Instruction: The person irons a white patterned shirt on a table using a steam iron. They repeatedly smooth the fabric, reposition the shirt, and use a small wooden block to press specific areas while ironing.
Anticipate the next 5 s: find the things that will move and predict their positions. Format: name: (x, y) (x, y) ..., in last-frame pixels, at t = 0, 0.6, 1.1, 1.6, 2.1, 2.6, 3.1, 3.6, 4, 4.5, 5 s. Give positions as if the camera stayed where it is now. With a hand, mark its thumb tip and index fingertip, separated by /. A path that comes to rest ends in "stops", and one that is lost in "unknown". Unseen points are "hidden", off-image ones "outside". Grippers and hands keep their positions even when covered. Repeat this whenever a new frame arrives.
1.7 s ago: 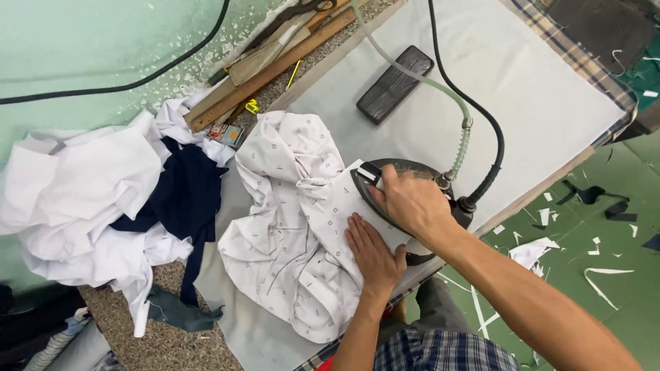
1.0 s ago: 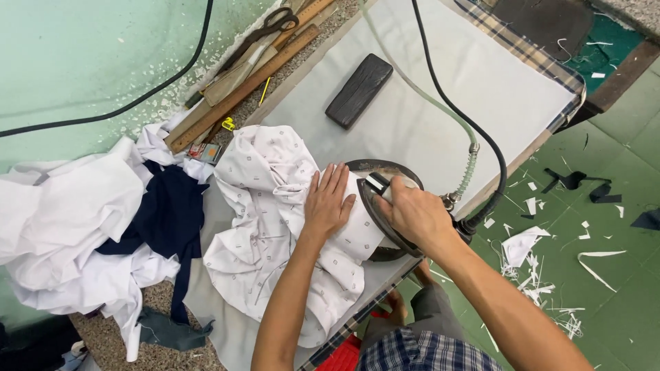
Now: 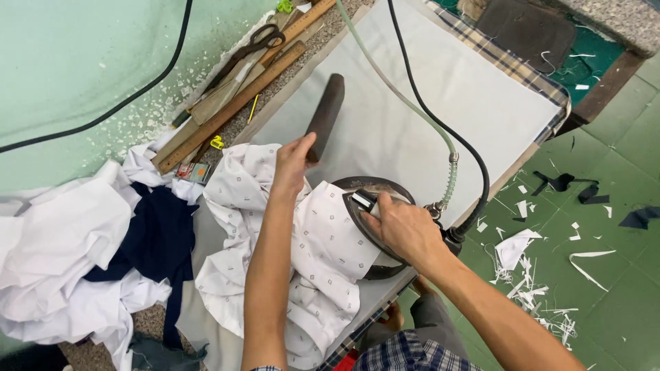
black steam iron: (395, 225) (358, 201) (385, 232) (406, 220) (500, 170) (433, 148) (426, 147) (431, 134) stops
dark wooden block: (325, 118) (243, 336) outside (336, 349) (384, 146) (371, 101) stops
left hand: (315, 133)/(316, 136) (252, 350)/(264, 303) outside/(335, 349) (348, 360)/(331, 343) (405, 161)/(380, 143) (316, 245)/(296, 233) (353, 333)/(338, 328) (378, 318)/(368, 311) (379, 297)/(367, 287) (366, 310)/(346, 312) (367, 307)/(333, 311)
right hand: (365, 217)/(385, 212) (325, 198)/(341, 188) (377, 278)/(366, 253) (393, 258)/(388, 231) (483, 181)/(485, 154) (406, 145)/(421, 128) (433, 173)/(429, 124) (426, 237)/(412, 228) (403, 245)/(389, 225) (399, 229)/(405, 223) (378, 224)/(383, 217)

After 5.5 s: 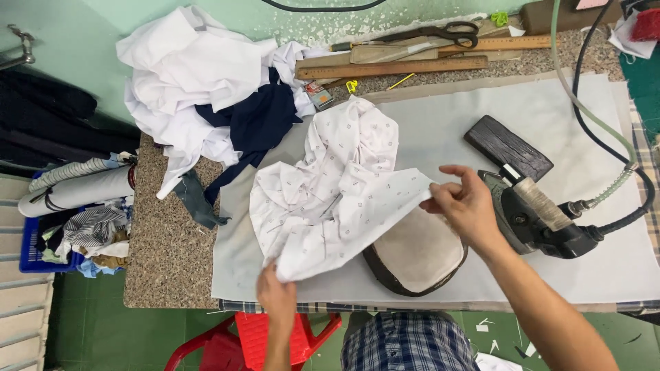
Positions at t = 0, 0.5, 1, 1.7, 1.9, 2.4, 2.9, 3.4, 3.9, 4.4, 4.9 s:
black steam iron: (534, 214) (534, 214) (534, 214) (534, 214) (534, 214) (534, 214) (534, 214) (534, 214) (534, 214) (529, 214) (413, 249)
white patterned shirt: (330, 196) (306, 169) (330, 213) (332, 210) (333, 213) (328, 211) (331, 210) (329, 210) (333, 210) (333, 210) (319, 206)
left hand: (285, 273)/(274, 262) (196, 201)/(181, 217) (270, 297)/(271, 290) (417, 299)/(405, 261) (428, 290)/(417, 248) (423, 287)/(415, 248) (388, 198)/(387, 179) (362, 193)/(357, 183) (429, 256)/(408, 218) (493, 306)/(491, 269) (376, 186)/(378, 173)
right hand: (433, 186)/(439, 174) (489, 170)/(495, 148) (457, 257)/(461, 244) (412, 230)/(408, 204) (427, 197)/(434, 176) (420, 257)/(430, 225) (395, 231)/(403, 203) (397, 220)/(407, 195) (540, 245)/(556, 213) (514, 194)/(518, 186) (405, 242)/(428, 225)

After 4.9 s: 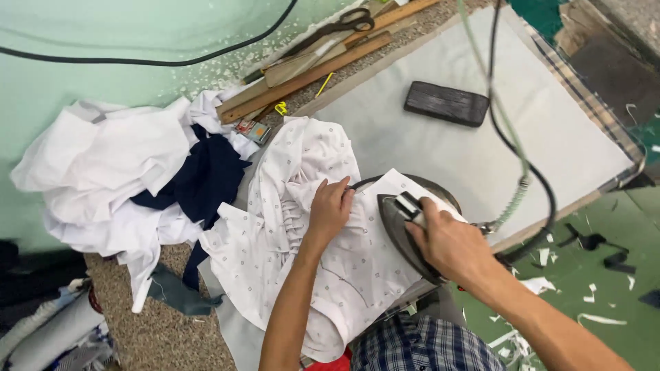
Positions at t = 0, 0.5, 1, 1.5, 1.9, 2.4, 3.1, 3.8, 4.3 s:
black steam iron: (421, 235) (384, 212) (397, 249) (398, 241) (398, 236) (402, 229) (526, 197) (533, 159) (533, 163)
white patterned shirt: (309, 237) (301, 231) (304, 235) (303, 236) (304, 236) (304, 238) (320, 238) (326, 228) (327, 230)
dark wooden block: (447, 104) (447, 104) (447, 104) (447, 104) (447, 104) (447, 104) (447, 104) (447, 104) (421, 107)
left hand: (353, 192)/(349, 178) (349, 195)/(347, 190) (349, 197)/(348, 193) (350, 197)/(348, 193) (349, 196)/(349, 194) (350, 195)/(349, 193) (356, 202)/(340, 185) (411, 210)/(377, 186) (339, 309)/(301, 307)
right hand: (410, 232)/(421, 205) (364, 189)/(385, 193) (375, 225)/(394, 229) (373, 220)/(395, 223) (373, 211)/(393, 215) (377, 205)/(396, 207) (492, 181)/(517, 176) (563, 188)/(534, 147) (415, 123)/(404, 91)

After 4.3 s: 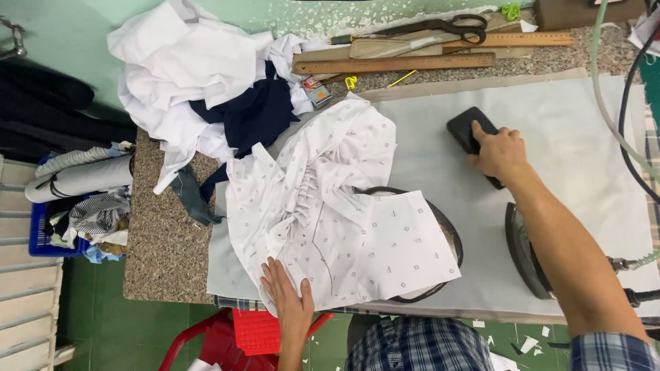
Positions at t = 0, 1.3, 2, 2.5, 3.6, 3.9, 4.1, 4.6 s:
black steam iron: (541, 256) (541, 256) (541, 256) (541, 256) (458, 237) (413, 248) (413, 247) (406, 235)
white patterned shirt: (330, 211) (324, 210) (324, 194) (323, 199) (318, 203) (314, 197) stops
dark wooden block: (482, 144) (462, 169) stops
left hand: (304, 281)/(275, 261) (365, 207)/(359, 195) (388, 255)/(374, 217) (396, 275)/(376, 237) (340, 275)/(358, 291) (342, 266)/(352, 275) (342, 267)/(351, 276) (340, 323)/(334, 313)
right hand: (467, 157)/(475, 121) (406, 197)/(412, 199) (400, 226)/(406, 198) (493, 254)/(514, 231) (442, 258)/(436, 229) (396, 274)/(388, 250) (395, 273)/(388, 250) (386, 261)/(387, 239)

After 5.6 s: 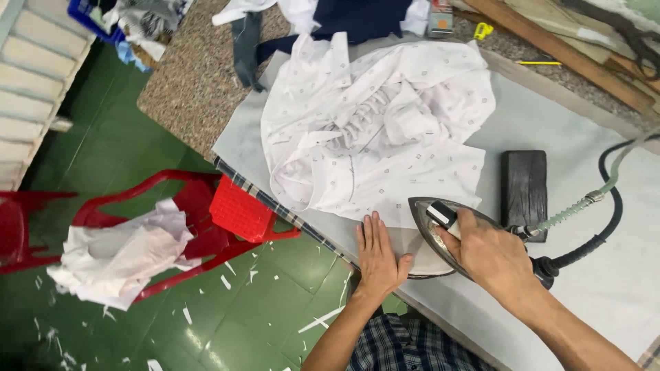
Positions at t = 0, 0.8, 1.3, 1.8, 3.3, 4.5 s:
black steam iron: (469, 242) (578, 309) (591, 297) (599, 294) (592, 299) (458, 256)
white patterned shirt: (371, 129) (378, 133) (377, 136) (365, 142) stops
left hand: (411, 255)/(381, 221) (430, 253)/(420, 207) (450, 271)/(449, 223) (382, 258)/(383, 221) (333, 255)/(338, 218) (302, 241)/(335, 267)
right hand: (436, 235)/(466, 226) (610, 286)/(620, 305) (605, 286)/(648, 292) (568, 318)/(609, 303) (465, 275)/(484, 272) (462, 232)/(493, 244)

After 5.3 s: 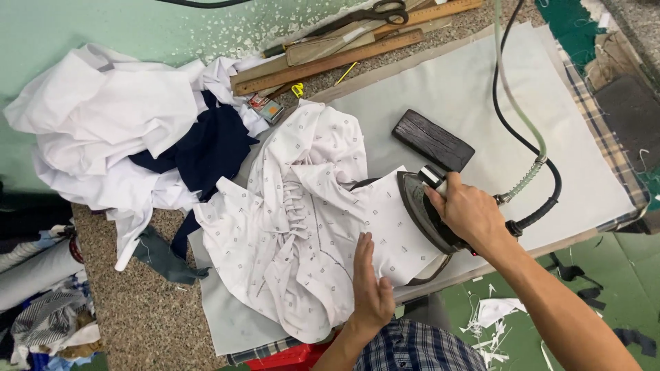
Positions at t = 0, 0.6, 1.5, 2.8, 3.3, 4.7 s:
black steam iron: (441, 211) (547, 162) (555, 158) stops
white patterned shirt: (309, 222) (314, 218) (321, 218) (322, 202) (311, 202) (298, 202)
round dark-rimmed pressing pad: (407, 235) (407, 235) (407, 235) (420, 241) (402, 251) (404, 252)
left hand: (384, 279)/(371, 242) (467, 233)/(427, 206) (346, 330)/(325, 323) (281, 296)/(270, 284) (280, 304)/(271, 291) (245, 336)/(230, 316)
right hand: (427, 189)/(454, 194) (532, 133)/(552, 138) (472, 222)/(473, 206) (453, 256)/(444, 219) (432, 224)/(436, 211) (372, 230)/(355, 220)

